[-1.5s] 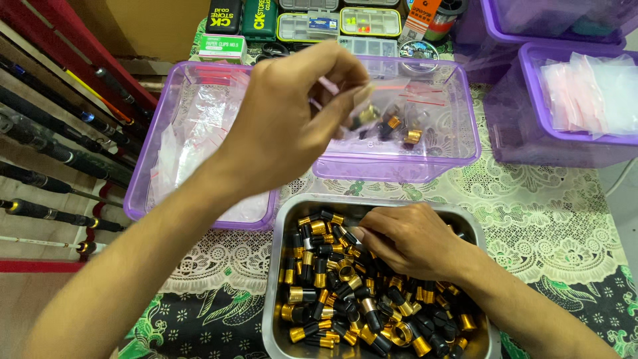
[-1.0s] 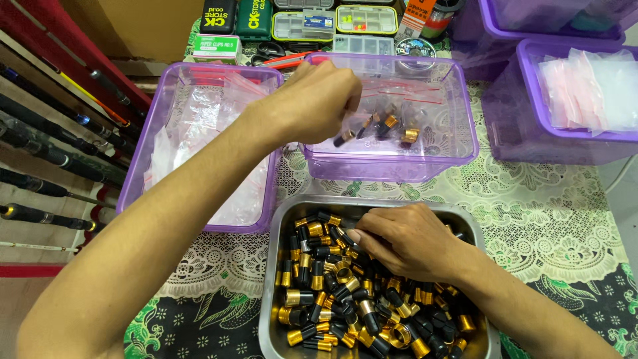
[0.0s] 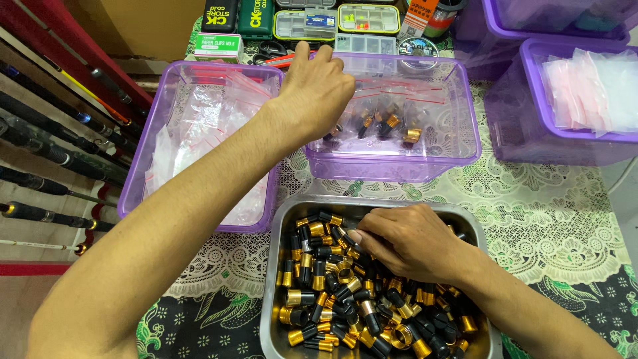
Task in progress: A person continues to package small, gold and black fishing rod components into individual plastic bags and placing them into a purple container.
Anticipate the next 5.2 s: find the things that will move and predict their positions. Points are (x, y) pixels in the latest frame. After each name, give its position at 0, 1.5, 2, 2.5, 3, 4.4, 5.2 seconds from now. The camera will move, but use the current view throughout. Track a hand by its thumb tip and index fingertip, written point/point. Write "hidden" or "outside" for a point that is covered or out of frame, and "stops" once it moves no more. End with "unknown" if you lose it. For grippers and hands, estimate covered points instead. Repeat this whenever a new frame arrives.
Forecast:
small zip bag with a gold and black cap inside: (336, 127) hidden hidden hidden hidden (323, 114) (323, 114)
small clear zip bag with red seal: hidden hidden hidden hidden hidden (213, 149) (368, 218)
left hand: (332, 119)/(338, 97) (345, 141)/(351, 136) (344, 140)/(344, 136) (360, 143)/(356, 135) (363, 144)/(359, 139) (212, 159)/(220, 137) (364, 221)/(375, 202)
right hand: (355, 236)/(373, 239) (357, 233)/(364, 240) (356, 233)/(363, 240) (357, 234)/(363, 240) (358, 234)/(363, 240) (355, 235)/(368, 238) (403, 207)/(391, 195)

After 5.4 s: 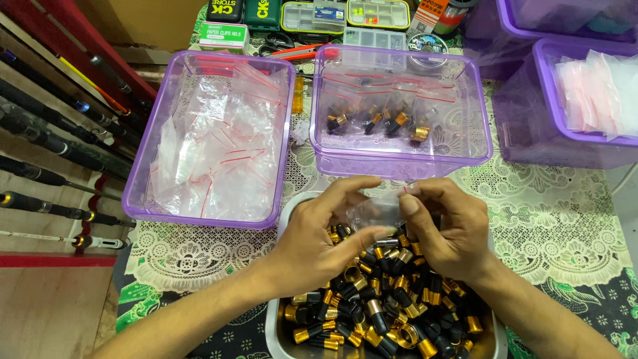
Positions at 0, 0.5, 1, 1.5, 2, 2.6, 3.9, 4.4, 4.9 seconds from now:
small clear zip bag with red seal: (380, 211) (380, 199) (377, 200) (376, 204) (368, 228) (369, 221) (358, 221) (355, 224) (348, 227)
left hand: (384, 233)/(380, 184) (358, 206)/(361, 197) (355, 205)/(360, 195) (360, 207)/(361, 197) (376, 236)/(371, 210) (370, 223)/(368, 200) (375, 237)/(373, 195) (375, 238)/(374, 199) (377, 234)/(375, 208)
right hand: (408, 203)/(406, 196) (414, 188)/(411, 184) (406, 188)/(404, 184) (400, 189)/(399, 186) (381, 207)/(391, 216) (386, 210)/(387, 193) (382, 233)/(369, 215) (378, 235)/(367, 222) (374, 251)/(362, 217)

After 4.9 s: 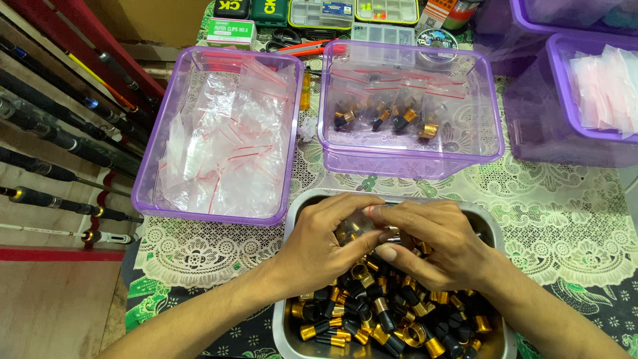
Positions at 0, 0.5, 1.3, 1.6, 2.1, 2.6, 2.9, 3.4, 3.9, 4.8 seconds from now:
small clear zip bag with red seal: (357, 224) (356, 210) (360, 210) (360, 208) (363, 214) (365, 213) (366, 215) (364, 216) (370, 215) (384, 215)
gold and black rod end cap: hidden hidden hidden (394, 209) (396, 202) (389, 208) (383, 211) (367, 221) (366, 227) (374, 225)
left hand: (386, 231)/(384, 205) (379, 220)/(369, 186) (379, 221)/(370, 187) (377, 220)/(368, 184) (381, 228)/(378, 192) (382, 228)/(384, 201) (385, 228)/(385, 204) (383, 232)/(378, 201) (387, 242)/(384, 202) (385, 242)/(389, 206)
right hand: (383, 249)/(371, 214) (411, 214)/(394, 217) (375, 250)/(379, 236) (386, 217)/(386, 191) (405, 213)/(416, 185) (400, 220)/(393, 197) (404, 220)/(390, 201) (392, 238)/(381, 218) (404, 218)/(404, 213) (427, 202)/(416, 200)

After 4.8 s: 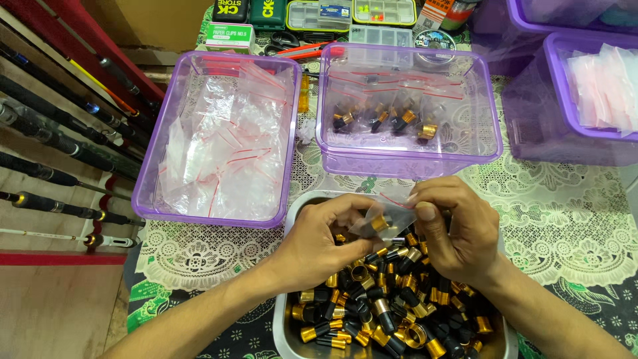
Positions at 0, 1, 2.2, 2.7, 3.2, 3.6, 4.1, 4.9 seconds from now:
small clear zip bag with red seal: (383, 216) (384, 221) (374, 227) (369, 224) (377, 223) (381, 226) (387, 241) (410, 128)
gold and black rod end cap: (373, 226) (384, 228) (375, 233) (364, 233) (374, 229) hidden hidden (395, 142)
left hand: (384, 244)/(387, 208) (376, 214)/(382, 211) (373, 223)/(381, 216) (363, 213)/(364, 215) (370, 220)/(370, 218) (375, 229)/(374, 225) (382, 243)/(378, 238) (426, 124)/(422, 120)
right hand: (425, 204)/(414, 202) (400, 211)/(396, 202) (382, 227)/(386, 216) (387, 224)/(392, 219) (394, 220)/(402, 217) (407, 210)/(394, 219) (372, 241)/(391, 239) (370, 238)/(375, 235)

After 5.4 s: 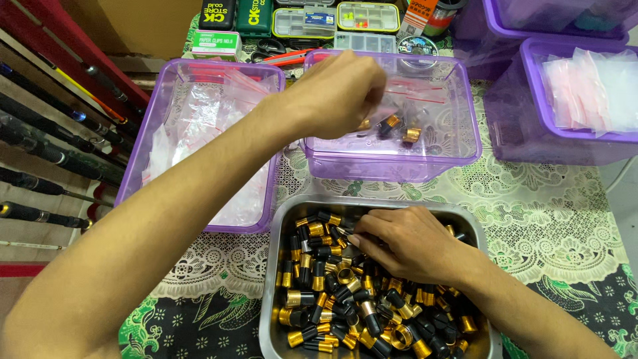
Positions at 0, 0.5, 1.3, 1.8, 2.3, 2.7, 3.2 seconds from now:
small clear zip bag with red seal: (371, 114) (332, 129) (335, 128) hidden hidden hidden hidden
gold and black rod end cap: (362, 125) (328, 135) (331, 133) hidden hidden hidden hidden
left hand: (350, 100)/(364, 111) (323, 115)/(334, 102) (331, 119)/(335, 95) (354, 137)/(352, 137) (360, 148)/(341, 139) (362, 144)/(345, 133) (368, 126)/(350, 116)

